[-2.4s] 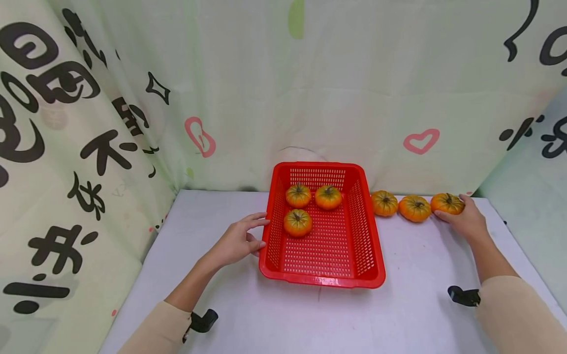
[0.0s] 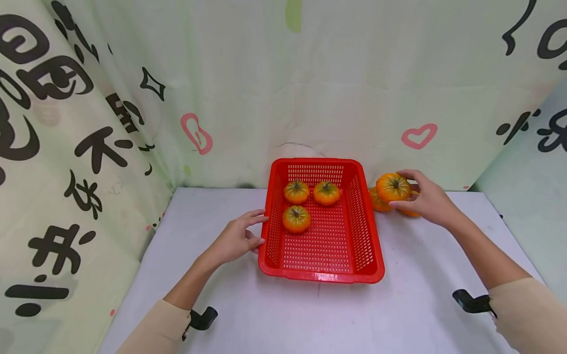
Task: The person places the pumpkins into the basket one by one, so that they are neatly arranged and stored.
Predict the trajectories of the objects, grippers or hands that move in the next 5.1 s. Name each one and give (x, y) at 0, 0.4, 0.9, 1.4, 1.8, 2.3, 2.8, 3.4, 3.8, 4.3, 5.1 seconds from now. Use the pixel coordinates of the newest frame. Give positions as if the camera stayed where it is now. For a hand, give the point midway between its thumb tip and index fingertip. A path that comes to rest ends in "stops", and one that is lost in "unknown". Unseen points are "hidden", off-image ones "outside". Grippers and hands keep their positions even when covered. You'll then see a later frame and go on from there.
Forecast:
small orange pumpkin: (393, 188) (374, 187) (351, 195) (334, 206) (328, 214) (327, 217) stops
right hand: (398, 187) (380, 187) (355, 194) (339, 206) (334, 211) (333, 214) (332, 216) (333, 215) (335, 210) (348, 200) (397, 185)

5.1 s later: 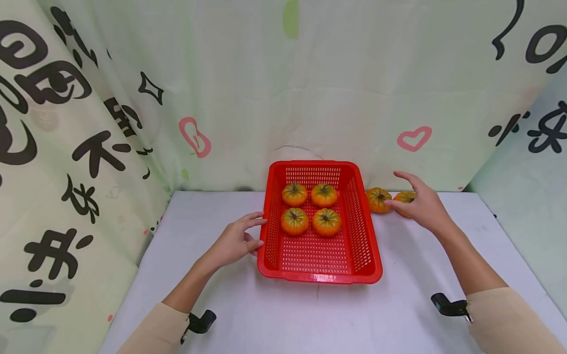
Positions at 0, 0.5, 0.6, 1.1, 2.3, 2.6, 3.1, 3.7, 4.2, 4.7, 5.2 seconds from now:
small orange pumpkin: (406, 202) (406, 202) (406, 202) (408, 203) (415, 202) (416, 199) (413, 190) (387, 192) (358, 199) (327, 219) (307, 237)
right hand: (394, 187) (416, 187) (416, 189) (415, 198) (421, 199) (421, 195) (416, 188) (391, 191) (362, 199) (332, 218) (312, 236)

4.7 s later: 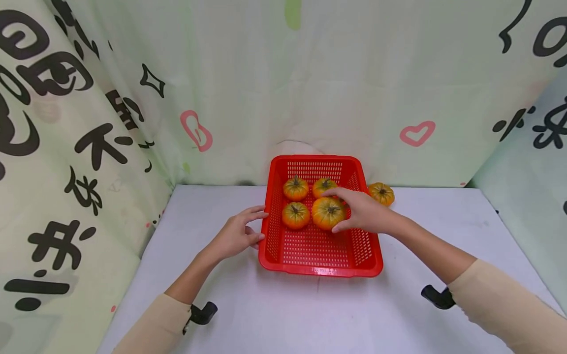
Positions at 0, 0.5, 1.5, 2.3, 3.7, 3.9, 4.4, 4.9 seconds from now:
small orange pumpkin: (329, 212) (308, 231) (297, 250) stops
right hand: (333, 212) (313, 230) (302, 249) (300, 248) (333, 219) (347, 209) (386, 194) (399, 190)

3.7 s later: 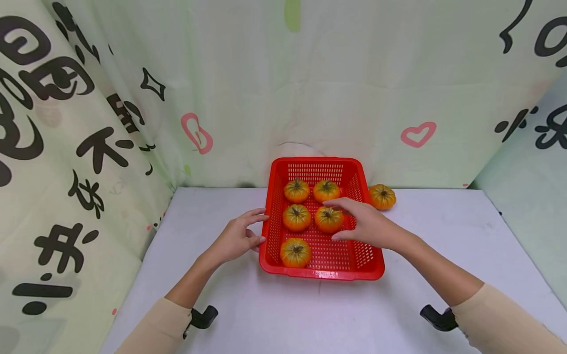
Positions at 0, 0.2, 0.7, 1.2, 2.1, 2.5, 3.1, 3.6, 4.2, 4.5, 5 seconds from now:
small orange pumpkin: (382, 197) (382, 197) (382, 197) (382, 197) (381, 196) (383, 195) (390, 192) (393, 190) (378, 200) (369, 205) (349, 218)
right hand: (334, 221) (347, 211) (387, 196) (401, 191) (385, 193) (386, 195) (392, 192) (393, 191) (381, 200) (371, 206) (352, 219)

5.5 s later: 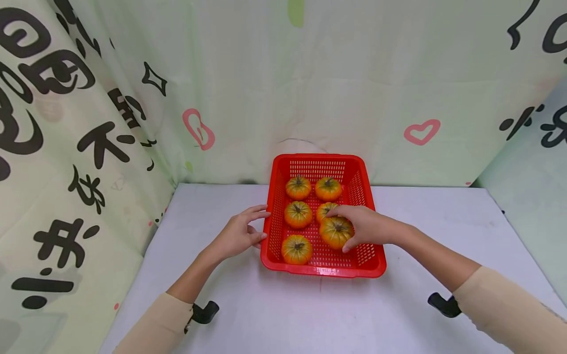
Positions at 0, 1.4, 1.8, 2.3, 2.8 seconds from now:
small orange pumpkin: (337, 232) (329, 251) stops
right hand: (340, 231) (334, 252) (335, 253) (337, 245) unknown

